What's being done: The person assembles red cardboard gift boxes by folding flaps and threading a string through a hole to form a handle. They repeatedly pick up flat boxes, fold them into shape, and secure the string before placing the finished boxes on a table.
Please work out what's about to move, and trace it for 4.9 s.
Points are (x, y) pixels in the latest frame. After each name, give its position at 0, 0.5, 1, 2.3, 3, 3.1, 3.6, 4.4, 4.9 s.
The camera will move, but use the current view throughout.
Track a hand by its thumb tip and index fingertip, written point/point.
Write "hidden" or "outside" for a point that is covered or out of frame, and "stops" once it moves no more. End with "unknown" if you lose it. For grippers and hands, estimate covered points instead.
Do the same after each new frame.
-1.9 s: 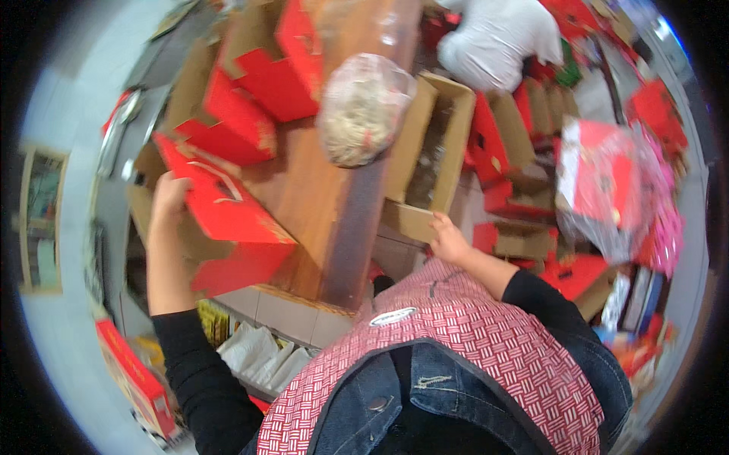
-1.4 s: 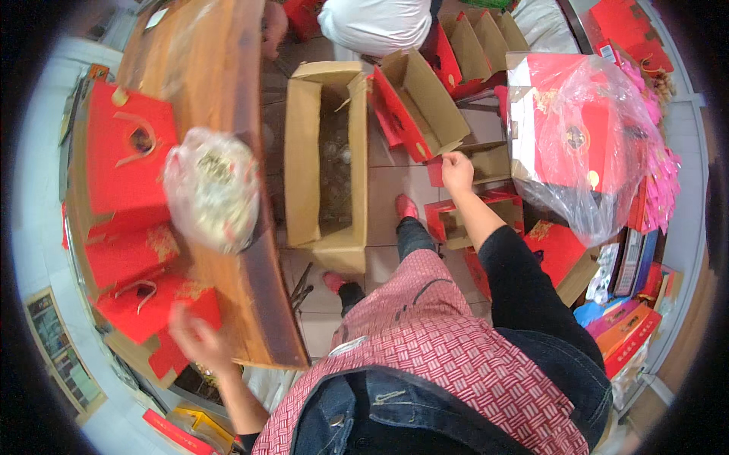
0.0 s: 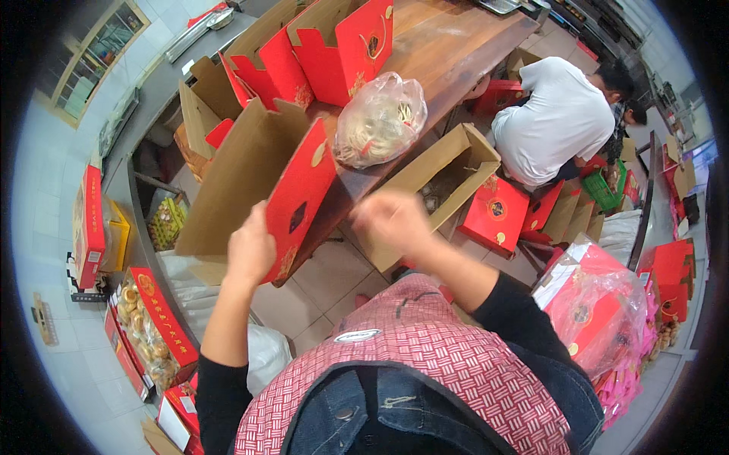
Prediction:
red cardboard gift box: (262, 188) (295, 140) (277, 151) (267, 193) (267, 193) (267, 191) (266, 188) (266, 176) (298, 177)
beige handle string: hidden hidden (413, 70) (343, 177) (311, 176) (313, 176) (323, 181) (336, 188) (395, 191)
left hand: (262, 230)/(263, 204) (281, 205)/(274, 201) (282, 171)/(276, 160) (304, 174)/(314, 167) (289, 173)/(296, 177) (289, 173)/(297, 177) (292, 154)/(304, 166) (282, 206)/(285, 193) (286, 193)/(296, 178)
right hand: (362, 211)/(362, 216) (404, 131)/(403, 131) (413, 57)/(415, 65) (349, 181)/(347, 186) (317, 178)/(319, 179) (318, 179)/(319, 181) (319, 186)/(321, 184) (363, 203)/(360, 200) (470, 215)/(467, 226)

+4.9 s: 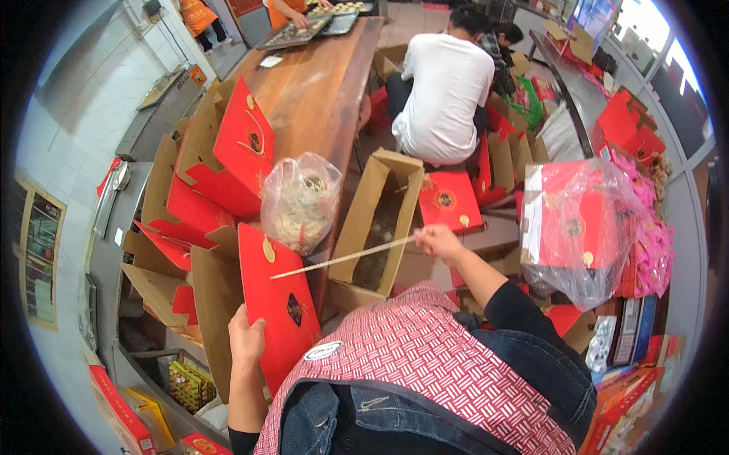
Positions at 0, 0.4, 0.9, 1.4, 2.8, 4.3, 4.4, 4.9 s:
red cardboard gift box: (260, 307) (249, 316) (251, 317) (249, 319) (253, 305) (247, 345) (245, 345) (234, 345)
beige handle string: (344, 258) (312, 253) (297, 284) (294, 286) (296, 287) hidden hidden hidden
left hand: (260, 320)/(260, 304) (259, 331)/(260, 322) (268, 329)/(274, 340) (269, 330)/(278, 338) (285, 334)/(293, 334) (253, 390)/(251, 378) (243, 388)/(238, 376) (234, 323)/(220, 313)
right hand: (417, 235)/(421, 245) (363, 190)/(361, 198) (296, 342)/(300, 345) (300, 338)/(303, 341) (296, 337)/(296, 341) (319, 181)/(321, 181) (321, 188)/(321, 185) (312, 168)/(313, 169)

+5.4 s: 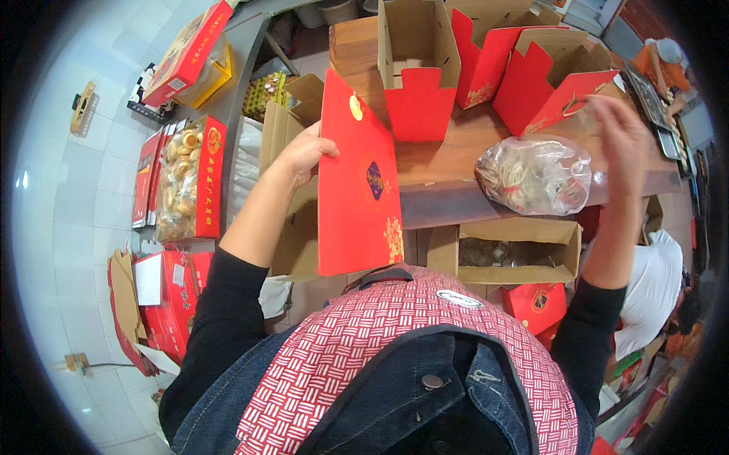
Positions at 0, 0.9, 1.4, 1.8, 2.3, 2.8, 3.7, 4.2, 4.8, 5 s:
red cardboard gift box: (336, 176) (331, 173) (349, 184) (355, 167) (383, 178) (392, 165) (410, 179) hidden hidden hidden
beige handle string: (573, 106) (363, 136) (368, 137) (372, 138) (440, 216) (498, 215) (446, 181) hidden hidden hidden
plastic-wrapped stack of flat red boxes: (517, 441) (517, 441) (517, 441) (517, 441) (517, 441) (517, 441) (517, 441) (517, 441) (536, 434) (527, 425)
left hand: (339, 154)/(354, 124) (329, 159)/(351, 133) (329, 124)/(350, 123) (356, 131)/(376, 134) (367, 201)/(386, 179) (370, 185)/(381, 172) (419, 110)/(408, 68) (651, 281)/(665, 269) (591, 417)/(590, 416) (576, 422)/(575, 419)
right hand: (601, 108)/(597, 103) (366, 135)/(364, 137) (362, 143)/(360, 147) (378, 161)/(382, 159) (474, 285)/(472, 287) (556, 253)/(553, 251) (526, 397)/(529, 392) outside outside outside

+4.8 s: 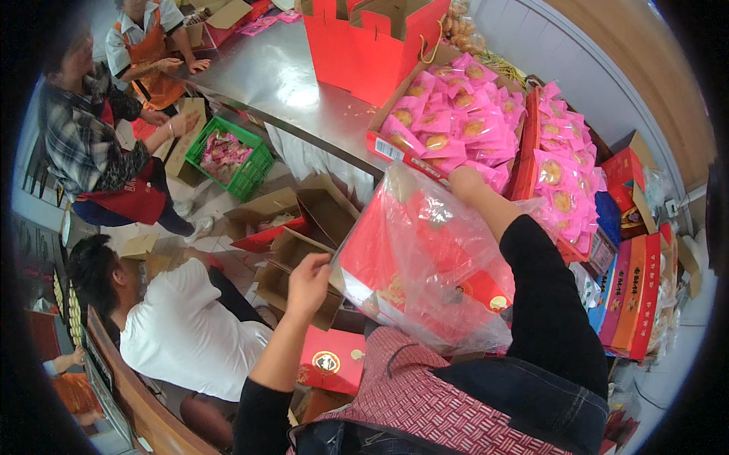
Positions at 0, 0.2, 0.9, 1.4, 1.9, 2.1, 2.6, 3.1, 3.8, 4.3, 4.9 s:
plastic-wrapped stack of flat red boxes: (421, 259) (418, 259) (382, 242) (377, 234) (381, 239) (378, 239) (375, 247) (361, 253) (403, 288) (388, 297) (383, 301)
cardboard tray of pink packets: (450, 119) (423, 114) (326, 92) (295, 99) (340, 111) (334, 93) (269, 66) (223, 63) stops
red plastic crate of pink packets: (560, 171) (560, 171) (560, 171) (560, 171) (560, 171) (560, 171) (560, 171) (560, 171) (560, 171) (524, 152) (392, 115)
left hand: (330, 268)/(329, 259) (354, 240)/(350, 236) (399, 230)/(369, 211) (401, 246)/(374, 209) (392, 241)/(378, 207) (392, 243)/(377, 208) (397, 245)/(379, 210) (373, 266)/(367, 248) (374, 259)/(383, 238) (378, 278)/(381, 271) (381, 274)/(381, 268)
right hand: (452, 185)/(457, 184) (416, 177)/(419, 176) (370, 76)/(371, 73) (405, 123)/(404, 126) (461, 149)/(460, 148) (439, 129)/(439, 134) (310, 75)/(312, 73) (359, 204)/(362, 190) (520, 227)/(532, 212) (493, 175)/(499, 164) (393, 64)/(395, 62)

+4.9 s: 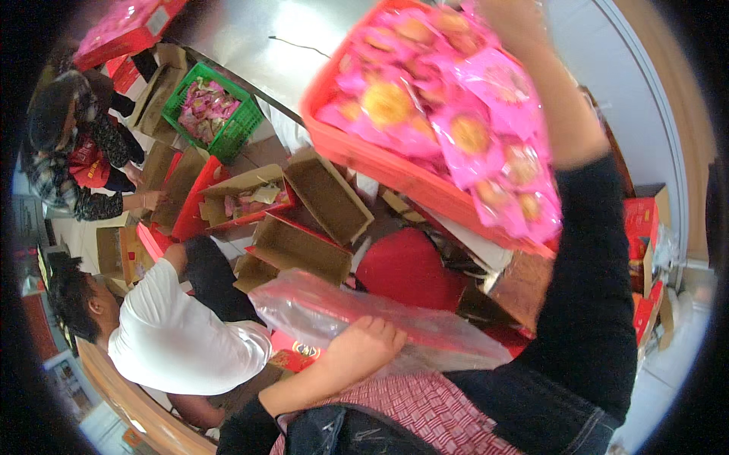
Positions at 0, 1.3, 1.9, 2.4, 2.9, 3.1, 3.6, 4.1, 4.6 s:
plastic-wrapped stack of flat red boxes: (376, 324) (342, 329) (508, 230) (487, 133) hidden hidden hidden hidden hidden
left hand: (389, 351)/(390, 344) (381, 326)/(384, 318) unknown
right hand: (461, 53)/(461, 47) (429, 357)/(434, 305) (636, 156)/(641, 138) (448, 210)/(439, 175) outside outside outside outside outside

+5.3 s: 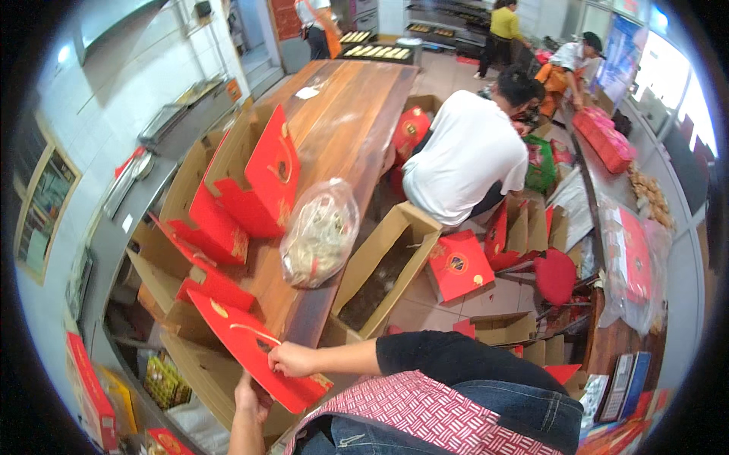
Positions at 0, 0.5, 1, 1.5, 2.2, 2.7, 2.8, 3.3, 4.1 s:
red cardboard gift box: (245, 358) (240, 346) (285, 340) (271, 312) (318, 154) (323, 144) stops
red cardboard gift box: (459, 265) (459, 265) (459, 265) (459, 265) (459, 265) (459, 265) (459, 265) (454, 270) (462, 282)
left hand: (247, 364)/(265, 361) (265, 361)/(268, 356) (244, 386)/(222, 376) (213, 398)/(228, 396) (335, 317)/(338, 318) (375, 343)/(377, 347) (379, 348)/(381, 353) (382, 349)/(383, 353) (413, 347)/(389, 295)
right hand: (274, 367)/(273, 367) (300, 363)/(299, 359) (312, 327)/(307, 318) (299, 300)/(296, 295) (375, 93)/(374, 95) (440, 287)/(438, 290) (458, 300)/(457, 302) (488, 279)/(491, 282) (409, 366)/(407, 357)

